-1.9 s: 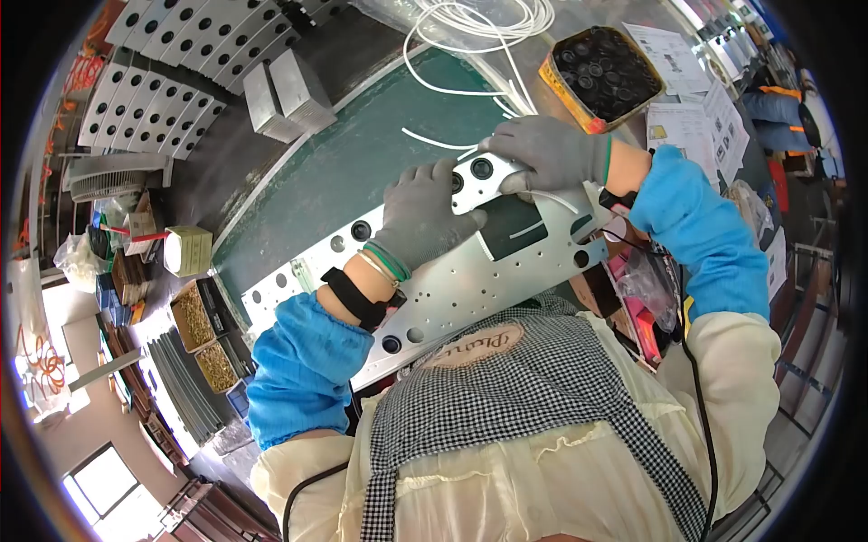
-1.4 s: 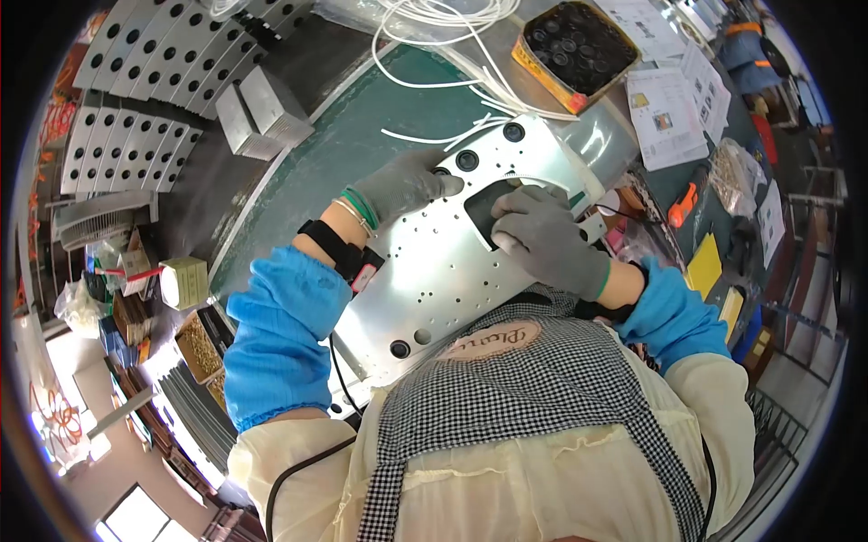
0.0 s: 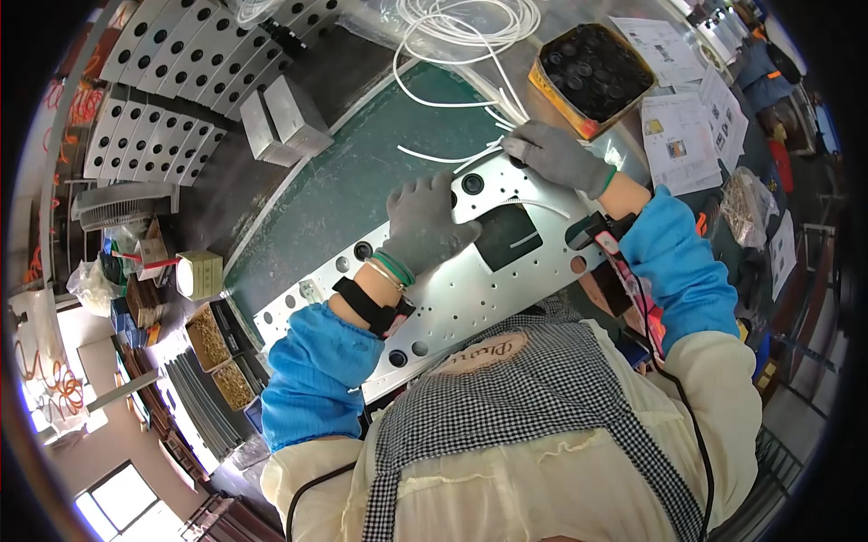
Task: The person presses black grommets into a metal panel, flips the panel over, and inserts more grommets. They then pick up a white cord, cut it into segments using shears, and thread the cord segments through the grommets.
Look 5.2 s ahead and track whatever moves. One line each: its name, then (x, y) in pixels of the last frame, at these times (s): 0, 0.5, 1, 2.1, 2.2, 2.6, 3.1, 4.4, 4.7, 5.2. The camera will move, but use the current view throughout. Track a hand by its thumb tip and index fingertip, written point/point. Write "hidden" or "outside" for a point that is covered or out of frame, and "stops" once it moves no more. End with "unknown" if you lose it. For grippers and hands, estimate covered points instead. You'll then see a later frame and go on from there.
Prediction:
short white edging strip: (536, 203) (530, 215) (529, 216) (523, 221) (523, 221) (523, 220) hidden hidden hidden hidden
left hand: (472, 230)/(447, 181) (469, 238)/(449, 182) (507, 222)/(501, 172) (513, 215)/(508, 172) (513, 215)/(508, 173) (516, 220)/(513, 169) (516, 221)/(508, 168) stops
right hand: (506, 148)/(506, 141) (513, 165)/(515, 155) (545, 237)/(544, 210) (518, 258)/(525, 248) (519, 258)/(526, 246) (519, 232)/(540, 165) (519, 223)/(524, 164) (522, 230)/(530, 165) (525, 239)/(523, 171) (527, 241)/(521, 168)

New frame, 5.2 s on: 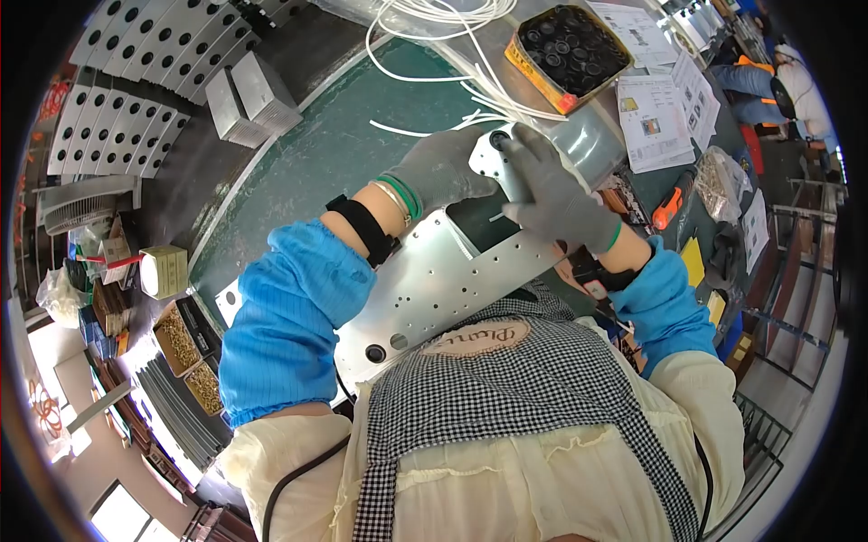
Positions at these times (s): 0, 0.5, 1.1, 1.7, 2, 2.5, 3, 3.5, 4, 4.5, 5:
perforated metal panel: (412, 264) (413, 263) (411, 263) (428, 251) (420, 267) (418, 274) (417, 278) (425, 275) stops
black-handled shears: hidden hidden hidden hidden hidden hidden (551, 111) (616, 234) (578, 230) (559, 226) (552, 227)
left hand: (498, 188)/(485, 134) (493, 189)/(484, 138) (491, 189)/(479, 136) (472, 268)/(461, 217) (524, 279)/(508, 233) (538, 280)/(510, 226) (517, 263)/(501, 213) (515, 215)/(523, 196) (511, 215)/(516, 205) stops
right hand: (512, 210)/(505, 137) (516, 214)/(504, 153) (528, 196)/(541, 131) (548, 159)/(540, 142) (527, 155)/(516, 143) (511, 165)/(502, 155) (554, 137)/(528, 99) (635, 258)/(603, 221) (614, 239)/(580, 221) (595, 242)/(587, 215) (583, 227)/(578, 209)

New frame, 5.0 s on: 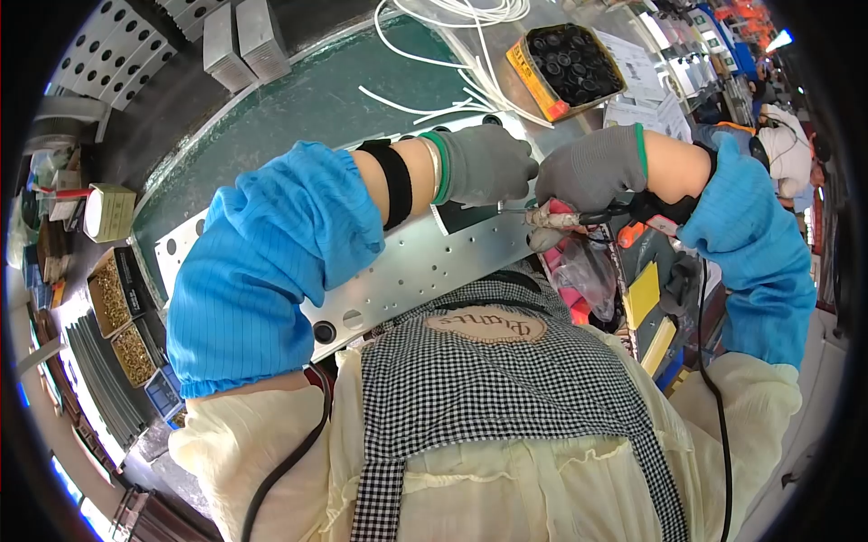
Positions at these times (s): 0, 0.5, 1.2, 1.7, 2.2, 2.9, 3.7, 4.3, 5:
perforated metal panel: (391, 255) (392, 251) (367, 243) (358, 246) (354, 226) (365, 245) (355, 241) (354, 232) (357, 230)
black-handled shears: (542, 211) (543, 209) (583, 145) (529, 123) (446, 109) (446, 109) hidden hidden hidden
left hand: (494, 192)/(499, 190) (495, 198)/(495, 192) (491, 206)/(554, 177) (502, 199)/(558, 172) (386, 220)/(353, 150) (429, 185)/(407, 123) (253, 276)/(204, 248) (260, 304)/(236, 289) (244, 328)/(229, 308)
right hand: (567, 220)/(562, 203) (577, 232)/(558, 206) (577, 156)/(569, 143) (525, 143)/(523, 117) (518, 97)/(508, 70) (485, 194)/(452, 122) (480, 195)/(434, 123) (438, 182)/(382, 136) (527, 143)/(519, 64)

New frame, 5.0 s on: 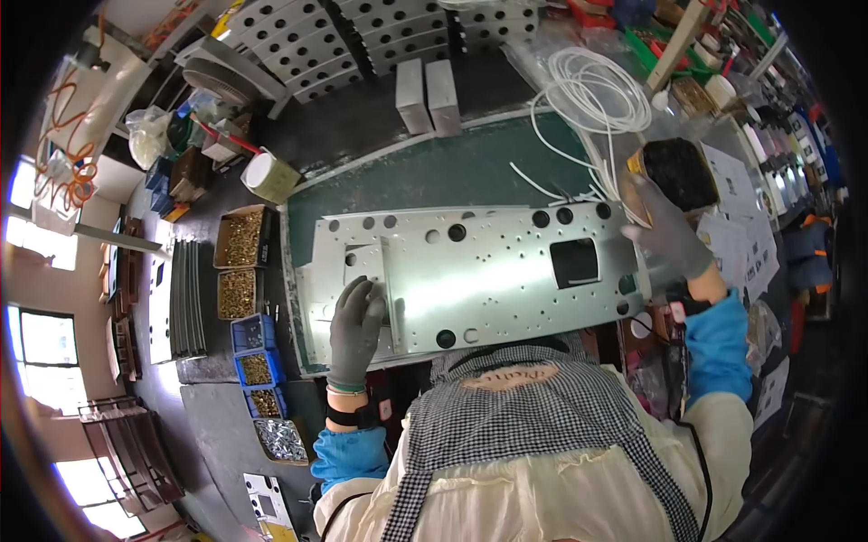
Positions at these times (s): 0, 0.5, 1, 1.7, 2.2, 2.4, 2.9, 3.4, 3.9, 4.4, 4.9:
perforated metal panel: (481, 278) (484, 275) (477, 274) (473, 276) (473, 276) (473, 276) (476, 273) (472, 259) (461, 271) (467, 264) (448, 259)
block-shaped stack of metal plates: (443, 96) (444, 96) (445, 92) (315, 124) (297, 133) stops
block-shaped stack of metal plates: (411, 95) (410, 95) (413, 98) (289, 137) (271, 134) stops
left hand: (378, 302)/(371, 285) (371, 301)/(373, 287) (354, 293)/(359, 276) (263, 316)/(276, 306) (277, 324)/(282, 313) (284, 321)/(286, 305) (390, 302)/(393, 295) (386, 301)/(387, 289) (379, 298)/(378, 285) (379, 301)/(382, 288) (381, 298)/(385, 290)
right hand: (625, 232)/(627, 171) (412, 110)/(436, 77) (419, 92)/(426, 89) (291, 131)/(302, 123) (303, 132)/(320, 120) (390, 129)/(392, 114) (648, 270)/(641, 264) (629, 271)/(618, 272) (582, 263)/(600, 210) (595, 263)/(612, 213) (670, 392)/(678, 374)

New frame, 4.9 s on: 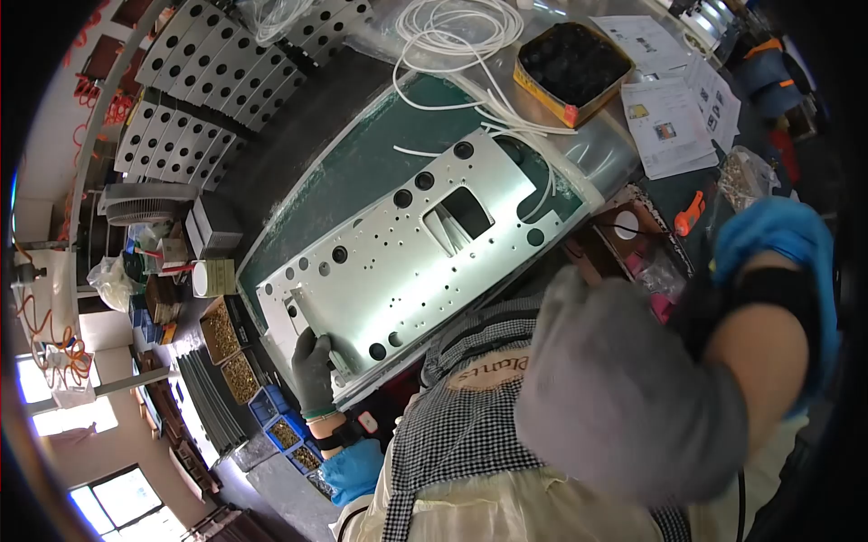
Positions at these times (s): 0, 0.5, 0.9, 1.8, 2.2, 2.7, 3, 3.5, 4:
perforated metal panel: (387, 264) (372, 271) (379, 293) (382, 292) (383, 287) (384, 271) (391, 268) stops
long coiled white cord: (458, 30) (458, 30) (458, 30) (458, 30) (450, 19) outside outside outside (485, 12)
white cord segment: hidden hidden (495, 89) (495, 89) outside outside (621, 61) (746, 146) (658, 43)
left hand: (322, 338)/(326, 328) (323, 341)/(320, 332) (321, 340)/(318, 333) (318, 349)/(313, 344) (319, 348)/(309, 341) (301, 309)/(280, 298) (480, 171)/(464, 77) (601, 106)/(628, 108) (282, 11)/outside
right hand: (594, 354)/(598, 326) (632, 273)/(629, 250) (509, 129)/(500, 123) (482, 71)/(479, 57) outside outside (652, 47)/(643, 22) (751, 160)/(757, 149) (704, 98)/(710, 77)

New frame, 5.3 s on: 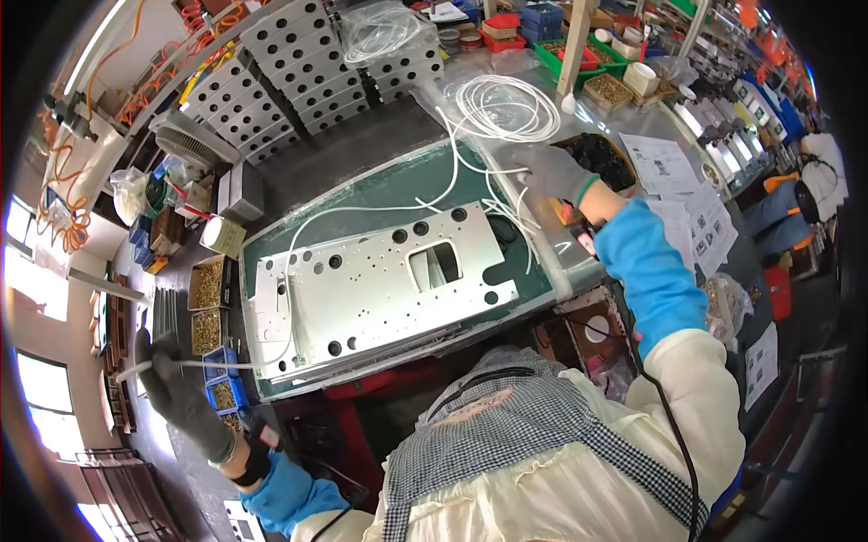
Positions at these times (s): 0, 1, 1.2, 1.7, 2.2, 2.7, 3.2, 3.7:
perforated metal panel: (369, 287) (369, 287) (369, 287) (369, 287) (369, 287) (369, 287) (399, 291) (398, 290)
long coiled white cord: (505, 111) (508, 94) (508, 103) (507, 114) (506, 119) (512, 114) (504, 116) (504, 116)
white cord segment: (488, 171) (524, 165) (529, 217) (526, 204) (567, 172) (538, 249) (507, 272) (504, 268)
left hand: (170, 360)/(157, 331) (431, 165)/(435, 156) (491, 192)/(497, 183) (489, 221)/(494, 224) (403, 160)/(415, 136) (385, 183)/(389, 170) (490, 237)/(504, 228) (481, 254)/(508, 251)
right hand: (518, 178)/(510, 166) (548, 136)/(542, 126) (515, 192)/(513, 182) (517, 213)/(506, 201) (606, 196)/(604, 184) (557, 275)/(556, 276) (502, 284)/(506, 289) (498, 277)/(503, 288)

